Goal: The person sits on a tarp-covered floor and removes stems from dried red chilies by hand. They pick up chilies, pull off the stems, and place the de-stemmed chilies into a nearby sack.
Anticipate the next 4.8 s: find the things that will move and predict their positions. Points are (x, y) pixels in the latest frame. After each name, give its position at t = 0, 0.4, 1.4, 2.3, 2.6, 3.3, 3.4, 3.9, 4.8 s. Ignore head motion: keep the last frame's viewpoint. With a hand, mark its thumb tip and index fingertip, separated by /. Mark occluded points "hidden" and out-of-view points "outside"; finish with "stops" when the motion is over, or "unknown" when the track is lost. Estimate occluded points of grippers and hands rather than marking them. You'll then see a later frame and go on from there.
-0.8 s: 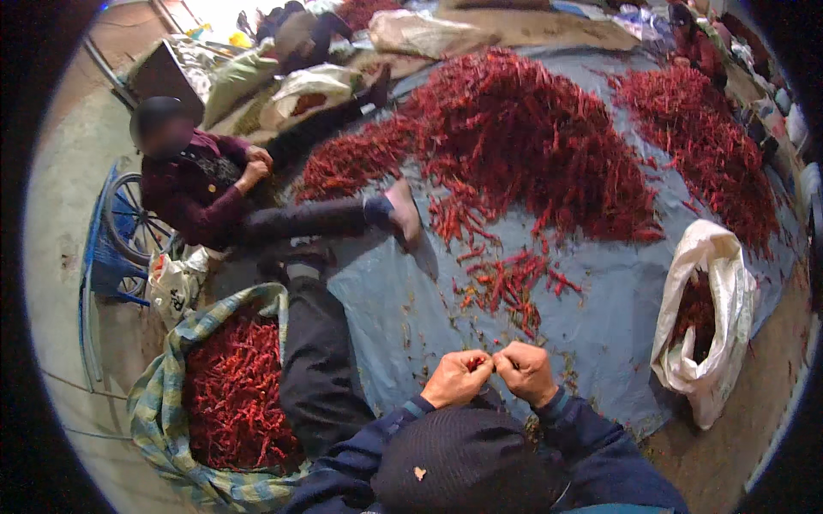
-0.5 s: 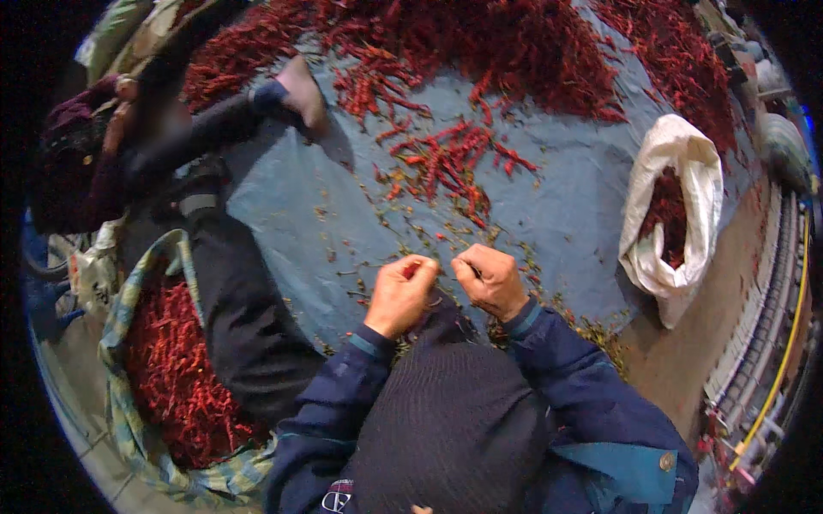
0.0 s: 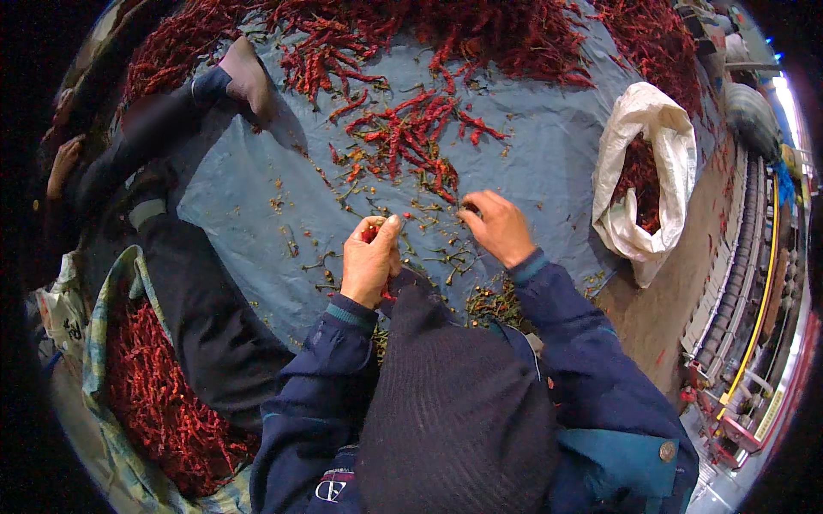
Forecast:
handful of dried red chilies: (369, 233) (376, 243) (384, 238) (374, 252) (380, 256) (375, 266) (366, 257) (359, 252) (385, 265)
dried red chili with stem: hidden (424, 139) (438, 176) (403, 244) (402, 255) hidden hidden hidden hidden
left hand: (395, 218)/(393, 228) (400, 232)/(402, 237) (408, 228)/(410, 233) (393, 242)/(385, 226) (399, 253)/(395, 248) (398, 265)/(402, 265) (390, 259)/(396, 262) (382, 244)/(385, 240) (407, 268)/(408, 274)
right hand: (464, 217)/(468, 208) (451, 211)/(455, 206) (462, 203)/(467, 195) (407, 231)/(401, 229) (405, 242)/(402, 243) (408, 237)/(406, 249) (410, 246)/(415, 256) (423, 206)/(422, 195) (419, 273)/(423, 271)

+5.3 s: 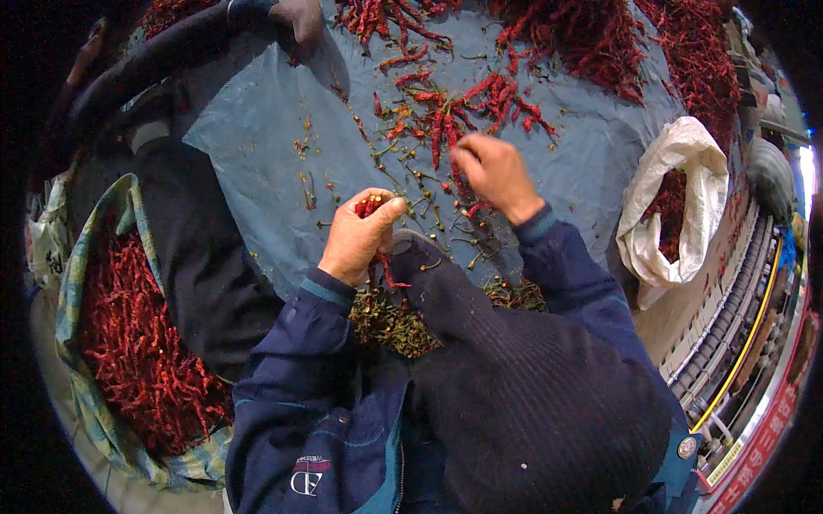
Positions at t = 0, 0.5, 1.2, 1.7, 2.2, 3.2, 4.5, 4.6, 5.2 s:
handful of dried red chilies: (368, 207) (373, 191) (379, 199) (379, 203) (385, 211) (345, 222) (351, 211) (355, 204) (349, 212)
pair of red chilies joined at the stem: (442, 135) (440, 175) (396, 209) hidden hidden hidden hidden hidden hidden
left hand: (398, 202)/(396, 207) (404, 183)/(406, 177) (408, 192)/(412, 192) (414, 203)/(412, 204) (417, 215)/(417, 214) (366, 210)/(367, 214) (371, 192)/(376, 192) (374, 188)/(377, 185) (361, 195)/(363, 197)
right hand: (447, 160)/(460, 155) (441, 144)/(444, 146) (421, 190)/(415, 185) (422, 188)/(418, 196) (419, 202)/(415, 198) (414, 155)/(415, 139) (399, 158)/(401, 153) (399, 166)/(399, 162) (422, 158)/(429, 144)

